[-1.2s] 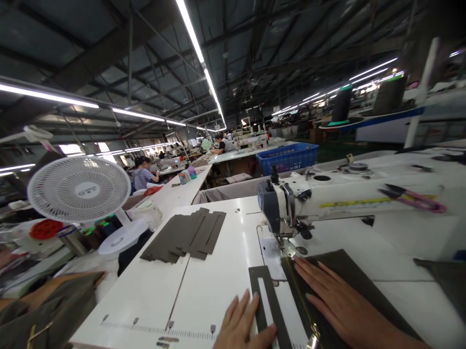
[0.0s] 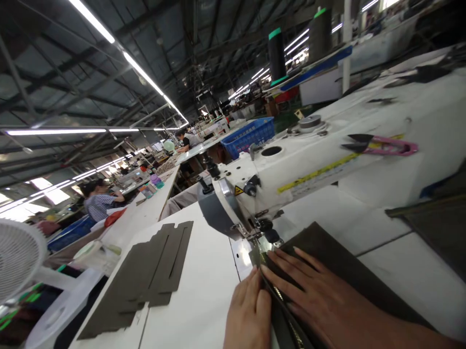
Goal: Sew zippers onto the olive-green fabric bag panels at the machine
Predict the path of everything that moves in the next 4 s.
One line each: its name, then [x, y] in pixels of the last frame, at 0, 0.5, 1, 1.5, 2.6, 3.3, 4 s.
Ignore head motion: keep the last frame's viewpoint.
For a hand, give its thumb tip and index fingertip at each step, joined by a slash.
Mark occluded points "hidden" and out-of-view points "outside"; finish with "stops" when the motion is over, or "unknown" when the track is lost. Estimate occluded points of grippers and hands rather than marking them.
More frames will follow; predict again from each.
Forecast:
olive-green fabric panel with gold zipper: [324, 286] [333, 277] [332, 280] [322, 292] [302, 251] [306, 251] [313, 265]
slotted olive-green zipper trim strip: [280, 305] [285, 291] [287, 291] [287, 316] [268, 270] [268, 268] [277, 295]
right hand: [292, 296]/[263, 271] [282, 296]/[265, 267] [289, 299]/[271, 262] [295, 301]/[264, 276] [288, 276]/[259, 261] [290, 272]/[257, 260] [284, 278]/[258, 258]

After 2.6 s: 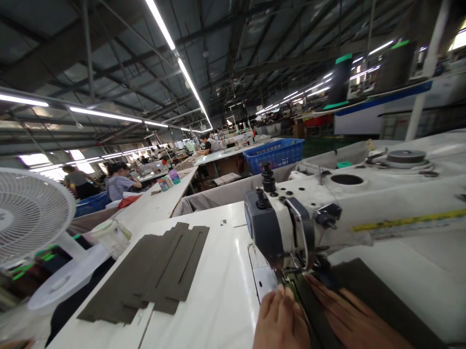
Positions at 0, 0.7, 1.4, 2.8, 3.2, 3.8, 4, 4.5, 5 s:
olive-green fabric panel with gold zipper: [357, 305] [363, 307] [376, 331] [372, 338] [378, 336] [365, 307] [356, 296] [352, 288] [350, 295]
slotted olive-green zipper trim strip: [309, 315] [309, 312] outside [316, 346] [323, 345] [309, 308] [304, 297] [302, 298] [311, 313]
left hand: [287, 310]/[295, 293] [287, 309]/[297, 296] [295, 308]/[305, 307] outside outside/[321, 348] [307, 313]/[305, 308] [288, 301]/[296, 301] [284, 322]/[293, 301] [301, 313]/[306, 323]

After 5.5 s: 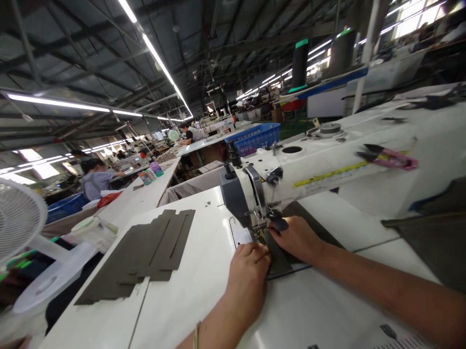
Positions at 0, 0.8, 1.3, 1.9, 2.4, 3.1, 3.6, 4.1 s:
olive-green fabric panel with gold zipper: [302, 233] [299, 235] [297, 232] [304, 235] [301, 232] [298, 229] [295, 220] [292, 219]
slotted olive-green zipper trim strip: [274, 250] [275, 252] [269, 252] [275, 251] [274, 249] [269, 243] [266, 237] [263, 235]
left hand: [266, 267]/[278, 262] [266, 267]/[276, 265] [252, 273]/[265, 252] [266, 262]/[275, 261] [267, 258]/[273, 261] [266, 263]/[270, 261] [259, 247]/[263, 246] [257, 242]/[260, 245]
right hand: [271, 228]/[273, 236] [273, 229]/[277, 234] [279, 257]/[268, 253] [287, 268]/[266, 264] [288, 267]/[265, 262] [293, 257]/[266, 256] [279, 244]/[263, 250] [275, 236]/[261, 239]

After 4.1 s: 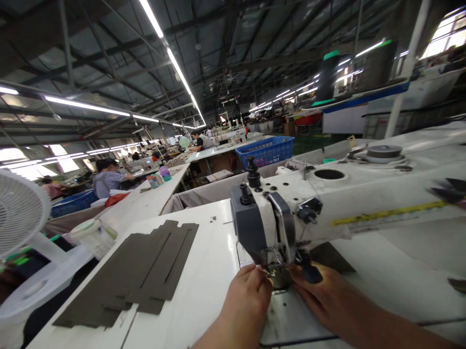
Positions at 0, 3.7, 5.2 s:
olive-green fabric panel with gold zipper: [320, 258] outside outside
slotted olive-green zipper trim strip: [280, 273] [334, 289] [340, 269]
left hand: [272, 282]/[275, 286] [280, 312]/[286, 306] [274, 293]/[280, 293]
right hand: [298, 279]/[278, 277] [331, 243]/[329, 247] [301, 293]/[280, 282]

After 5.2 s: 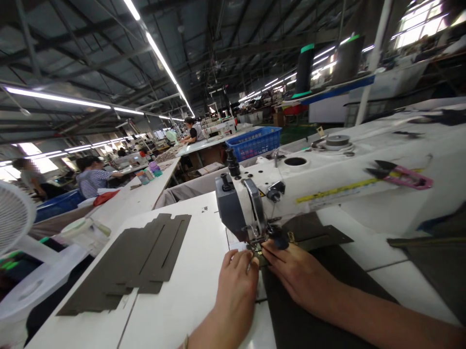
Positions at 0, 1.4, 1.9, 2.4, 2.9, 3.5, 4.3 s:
olive-green fabric panel with gold zipper: [328, 296] [311, 266] [297, 277] [288, 345] outside [326, 331] [326, 310]
slotted olive-green zipper trim strip: [306, 239] [297, 234] [283, 260] [308, 314] [293, 321] [281, 327] [281, 313]
left hand: [255, 264]/[260, 264] [253, 253]/[254, 261] [258, 301]/[259, 297] [261, 306]/[270, 295] [272, 284]/[274, 281] outside [264, 311]/[271, 296]
right hand: [275, 261]/[260, 255] [270, 253]/[255, 257] [324, 273]/[306, 262] [313, 317]/[330, 336] outside [322, 273]/[305, 251] [303, 231]/[307, 235]

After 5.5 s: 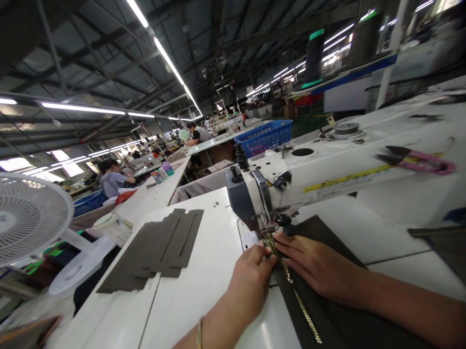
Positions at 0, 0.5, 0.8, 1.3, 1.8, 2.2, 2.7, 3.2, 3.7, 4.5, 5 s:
olive-green fabric panel with gold zipper: [328, 286] [330, 283] [337, 289] [337, 285] [333, 278] [327, 260] [315, 248] [308, 250] [307, 250] [315, 248] [308, 240]
slotted olive-green zipper trim strip: [295, 296] [294, 294] [295, 300] [293, 296] [291, 289] [286, 272] [277, 257] [275, 259] [281, 262] [276, 252] [275, 250]
left hand: [272, 263]/[279, 261] [264, 268]/[278, 258] [268, 277]/[283, 268] [268, 274]/[282, 270] [273, 269]/[282, 266] [273, 263]/[279, 257] [266, 254]/[273, 252] [274, 276]/[276, 260] [275, 283]/[285, 269] [274, 269]/[281, 269] [267, 284]/[280, 264]
right hand: [288, 260]/[271, 248] [328, 344]/[298, 319] [320, 334]/[291, 321] [324, 330]/[293, 319] [324, 321]/[294, 313] [308, 289]/[283, 286] [298, 267]/[277, 268] [280, 242]/[277, 240] [278, 230]/[278, 235] [308, 285]/[277, 272] [304, 269]/[279, 261]

